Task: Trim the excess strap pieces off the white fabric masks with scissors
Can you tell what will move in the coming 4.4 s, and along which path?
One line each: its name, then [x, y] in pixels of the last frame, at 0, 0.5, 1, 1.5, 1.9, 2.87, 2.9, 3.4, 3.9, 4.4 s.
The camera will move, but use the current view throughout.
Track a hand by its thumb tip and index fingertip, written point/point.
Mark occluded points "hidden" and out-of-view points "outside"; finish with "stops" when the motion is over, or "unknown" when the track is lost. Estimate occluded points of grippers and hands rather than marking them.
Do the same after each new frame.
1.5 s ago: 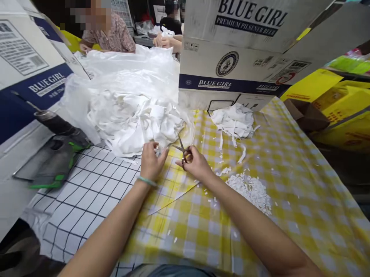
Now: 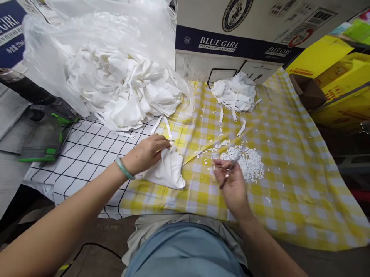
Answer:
metal scissors: [228, 172] [200, 150] [202, 161] [170, 134] [203, 169] [205, 178] [206, 178] [219, 181] [244, 180] [192, 157]
white fabric mask: [166, 166] [175, 158] [186, 165] [171, 161] [186, 172] [178, 158] [178, 158] [185, 161] [183, 161] [180, 176]
left hand: [163, 150]/[173, 151] [168, 169]/[170, 179] [181, 160]/[190, 168] [175, 171]/[193, 176] [186, 159]/[192, 172] [195, 169]/[199, 182] [196, 169]/[200, 182] [216, 169]/[215, 184] [211, 184]/[208, 188] [170, 140]/[170, 141]
right hand: [211, 171]/[219, 169] [187, 153]/[197, 147] [186, 167]/[196, 162] [160, 154]/[166, 145] [193, 178]/[202, 167] [194, 189]/[213, 190] [194, 189]/[214, 190] [210, 186]/[227, 195] [226, 183]/[233, 178] [182, 164]/[188, 156]

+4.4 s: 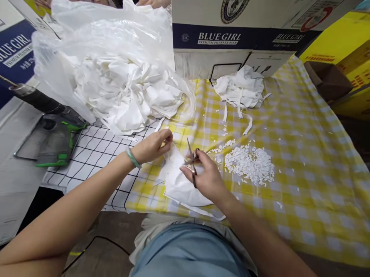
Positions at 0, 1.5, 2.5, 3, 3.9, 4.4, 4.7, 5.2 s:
metal scissors: [193, 160] [179, 153] [208, 183] [209, 185] [238, 190] [189, 196] [292, 40] [169, 116]
white fabric mask: [180, 181] [180, 186] [170, 179] [171, 179] [193, 179] [186, 187] [261, 56] hidden
left hand: [170, 144]/[170, 145] [176, 174]/[178, 189] [197, 173]/[200, 185] [199, 175]/[202, 190] [224, 178]/[223, 193] [183, 187]/[191, 185] [245, 68]/[249, 56] [175, 139]/[180, 139]
right hand: [183, 168]/[189, 159] [172, 167]/[176, 164] [197, 195]/[216, 195] [195, 195]/[216, 196] [225, 191]/[243, 205] [200, 198]/[198, 190] [263, 62]/[276, 52] [173, 121]/[173, 115]

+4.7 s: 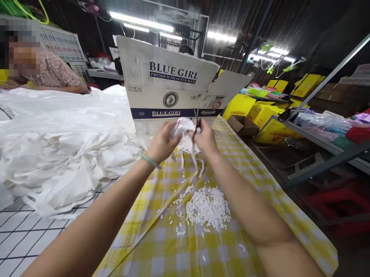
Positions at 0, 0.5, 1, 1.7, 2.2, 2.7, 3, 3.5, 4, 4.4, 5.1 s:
metal scissors: [197, 125] [124, 176] [151, 197] [159, 245] [149, 275] [148, 248] [162, 244] [156, 247] [169, 257] [170, 258] [170, 254]
white fabric mask: hidden hidden hidden [129, 229] [134, 229] [117, 223] [115, 224] [115, 223] [122, 225] [127, 221] [129, 220]
left hand: [176, 140]/[177, 132] [130, 202]/[136, 200] [116, 181]/[120, 172] [99, 231]/[114, 220] [117, 241]/[128, 238] outside outside [123, 273]/outside [146, 250]/[152, 272] [151, 248]/[155, 272] [156, 242]/[161, 265]
right hand: [187, 135]/[192, 130] [129, 180]/[129, 175] [157, 199]/[152, 195] [152, 248]/[159, 236] [140, 272]/[146, 259] [136, 258]/[139, 250] [141, 250]/[150, 243] [135, 260]/[142, 259] outside/[175, 266] outside/[177, 270] outside/[179, 267]

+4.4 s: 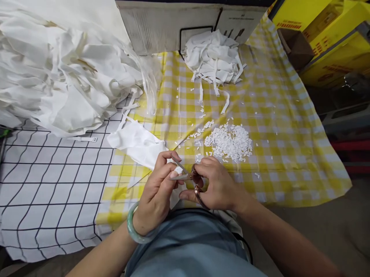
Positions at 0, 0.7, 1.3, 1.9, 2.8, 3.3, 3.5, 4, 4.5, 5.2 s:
metal scissors: [193, 178] [192, 175] [230, 164] [188, 144] [179, 158] [179, 154] [169, 148] [179, 155] [180, 170] [193, 173]
white fabric mask: [142, 145] [145, 144] [159, 146] [167, 172] [141, 174] [137, 177] [142, 177] [152, 188] [154, 173] [151, 161]
left hand: [174, 170]/[180, 188] [179, 166]/[185, 183] [207, 177]/[204, 190] [161, 136]/[163, 141] [142, 189]/[151, 196] [140, 203]/[152, 211] [142, 202]/[150, 212] [143, 165]/[157, 176] [162, 156]/[173, 172] [178, 164]/[184, 178]
right hand: [179, 195]/[199, 186] [181, 189]/[201, 184] [215, 169]/[229, 174] [173, 154]/[184, 146] [151, 174]/[157, 167] [153, 172]/[160, 162] [150, 168]/[159, 164] [154, 171]/[174, 167] [160, 177]/[167, 177] [180, 192]/[203, 185]

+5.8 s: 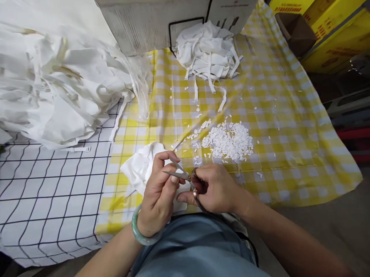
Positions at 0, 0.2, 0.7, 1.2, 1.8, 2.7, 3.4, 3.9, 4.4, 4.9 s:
metal scissors: [190, 179] [197, 178] [227, 173] [161, 184] [190, 91] [161, 146] [156, 189] [164, 197] [185, 171] [179, 176]
white fabric mask: [143, 169] [149, 167] [167, 178] [138, 193] hidden hidden hidden hidden hidden hidden
white fabric mask: hidden hidden hidden hidden hidden [96, 90] [108, 151] [115, 158] [129, 157] [116, 157]
left hand: [175, 174]/[183, 187] [184, 171]/[189, 184] [173, 170]/[176, 187] [136, 188]/[136, 195] [201, 92]/[202, 91] [147, 171]/[148, 181] [135, 206]/[147, 207] [135, 196]/[147, 212] [160, 199]/[170, 201] [151, 188]/[165, 196]
right hand: [177, 199]/[203, 191] [184, 194]/[210, 191] [206, 185]/[215, 177] [161, 190]/[162, 186] [190, 113]/[190, 112] [144, 163]/[159, 156] [152, 192]/[148, 186] [143, 214]/[161, 194] [169, 180]/[177, 173] [168, 184]/[177, 174]

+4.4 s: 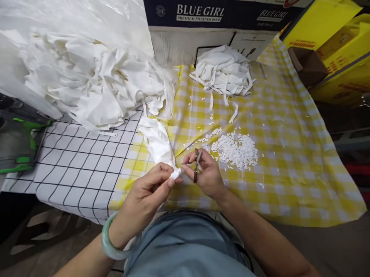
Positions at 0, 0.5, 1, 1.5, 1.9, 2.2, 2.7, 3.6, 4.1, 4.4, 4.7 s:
metal scissors: [197, 164] [190, 168] [203, 169] [207, 176] [207, 175] [207, 174] [226, 169] [160, 150] [169, 153] [196, 171] [202, 174]
white fabric mask: [158, 142] [155, 138] [163, 138] [171, 142] [171, 142] [171, 141] [176, 142] [158, 152] [157, 171] [162, 157] [169, 155]
left hand: [177, 179]/[183, 183] [175, 166]/[184, 174] [189, 160]/[196, 169] [198, 167]/[203, 177] [198, 166]/[202, 178] [200, 166]/[204, 175] [220, 162]/[220, 172] [146, 151]/[147, 155] [152, 157]/[160, 167] [179, 161]/[184, 173] [192, 163]/[193, 175]
right hand: [182, 169]/[190, 164] [181, 173]/[189, 166] [186, 175]/[195, 169] [195, 189]/[214, 187] [195, 188]/[215, 186] [196, 185]/[215, 187] [218, 172]/[234, 183] [156, 159]/[161, 153] [150, 168]/[164, 163] [184, 182]/[200, 173] [189, 187]/[209, 184]

